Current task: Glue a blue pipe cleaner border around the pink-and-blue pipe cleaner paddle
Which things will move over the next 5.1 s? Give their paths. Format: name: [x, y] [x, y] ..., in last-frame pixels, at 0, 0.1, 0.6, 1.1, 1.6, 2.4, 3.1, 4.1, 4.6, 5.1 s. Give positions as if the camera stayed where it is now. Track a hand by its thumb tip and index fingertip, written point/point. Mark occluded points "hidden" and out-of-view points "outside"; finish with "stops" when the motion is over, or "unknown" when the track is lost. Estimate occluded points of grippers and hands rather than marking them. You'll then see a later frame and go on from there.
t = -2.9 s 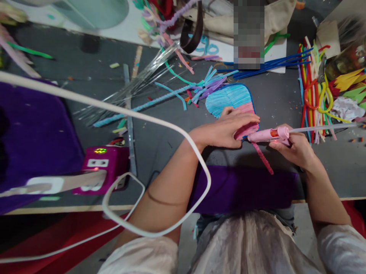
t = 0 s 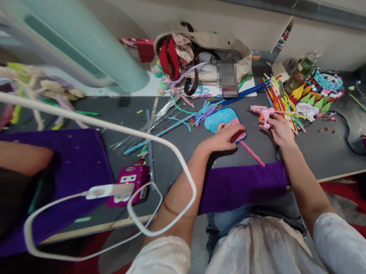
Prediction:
right hand: [266, 120]/[269, 114] [264, 121]/[267, 115] [255, 133]/[249, 131] [244, 150]/[239, 151] [243, 152]/[237, 150] [242, 153]/[235, 149] [242, 153]/[236, 149] [242, 153]/[235, 149] [243, 155]/[236, 150] [242, 162]/[236, 147]

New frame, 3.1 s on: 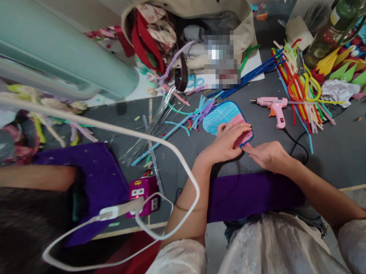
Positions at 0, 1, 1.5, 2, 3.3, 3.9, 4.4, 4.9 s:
right hand: [251, 155]/[243, 150] [250, 155]/[242, 149] [251, 158]/[243, 151] [249, 172]/[243, 148] stops

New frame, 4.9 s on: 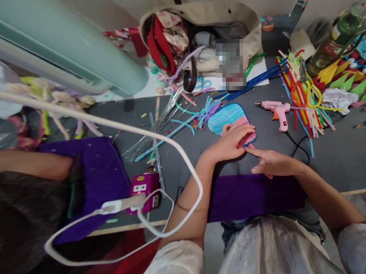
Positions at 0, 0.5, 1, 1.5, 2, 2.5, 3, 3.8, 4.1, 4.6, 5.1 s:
right hand: [250, 172]/[244, 148] [250, 172]/[244, 148] [250, 172]/[243, 148] [250, 172]/[243, 148] [250, 172]/[244, 148] [250, 172]/[245, 149] [251, 171]/[246, 148] [252, 172]/[245, 149] [252, 172]/[245, 150] [256, 153]/[258, 154] [256, 150]/[256, 151]

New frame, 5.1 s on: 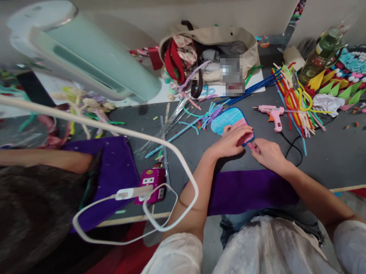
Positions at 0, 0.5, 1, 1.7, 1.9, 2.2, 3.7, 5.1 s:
pink-and-blue pipe cleaner paddle: [233, 123] [234, 124] [235, 123] [232, 103] [226, 103] [224, 102] [228, 92] [227, 95]
left hand: [240, 148]/[253, 134] [239, 146]/[253, 132] [240, 136]/[248, 123] [230, 116]/[233, 113] [230, 116]/[231, 113] [229, 115]/[230, 111] [245, 136]/[236, 117] [244, 136]/[236, 119]
right hand: [253, 149]/[254, 151] [249, 146]/[252, 145] [255, 140]/[255, 139] [255, 142]/[256, 136] [256, 140]/[254, 137] [263, 132]/[263, 132] [248, 136]/[254, 135] [252, 141]/[239, 135]

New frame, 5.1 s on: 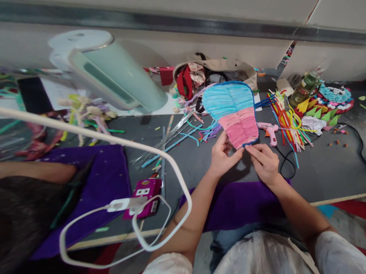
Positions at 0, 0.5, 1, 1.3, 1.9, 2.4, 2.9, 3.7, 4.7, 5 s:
pink-and-blue pipe cleaner paddle: [233, 113] [234, 112] [234, 113] [234, 113] [236, 113] [229, 112] [235, 115] [226, 112] [227, 110] [231, 112]
pink hot glue gun: [270, 129] [270, 129] [270, 129] [270, 129] [270, 129] [270, 129] [270, 129] [270, 129] [277, 126] [313, 135]
left hand: [245, 148]/[238, 133] [246, 151]/[239, 131] [244, 150]/[238, 132] [244, 148]/[239, 133] [243, 144]/[236, 131] [233, 139]/[229, 129] [235, 140]/[232, 129] [226, 135]/[223, 126] [231, 139]/[226, 129] [233, 140]/[228, 130]
right hand: [252, 153]/[242, 147] [252, 153]/[242, 147] [253, 154]/[243, 146] [253, 153]/[242, 146] [251, 151]/[240, 145] [255, 145]/[250, 141] [245, 146]/[244, 146] [251, 144]/[250, 148] [279, 136]/[280, 133] [308, 140]/[308, 138]

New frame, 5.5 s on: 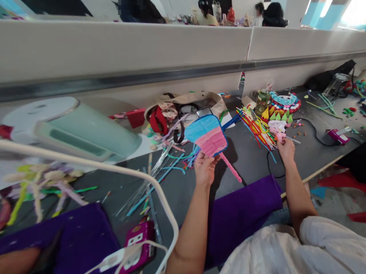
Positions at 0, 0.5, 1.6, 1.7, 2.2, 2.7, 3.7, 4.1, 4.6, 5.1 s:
pink hot glue gun: [280, 136] [292, 136] [289, 135] stops
left hand: [215, 157]/[210, 150] [215, 158]/[210, 150] [219, 158]/[214, 151] [220, 158]/[214, 151] [222, 156]/[216, 154] [224, 156]/[218, 154] [225, 156]/[219, 155] stops
right hand: [280, 141]/[280, 141] [292, 138]/[292, 141] [230, 147]/[231, 150] [228, 149]/[230, 152] [226, 154]/[231, 154] [225, 153]/[228, 153] [224, 156]/[229, 155] stops

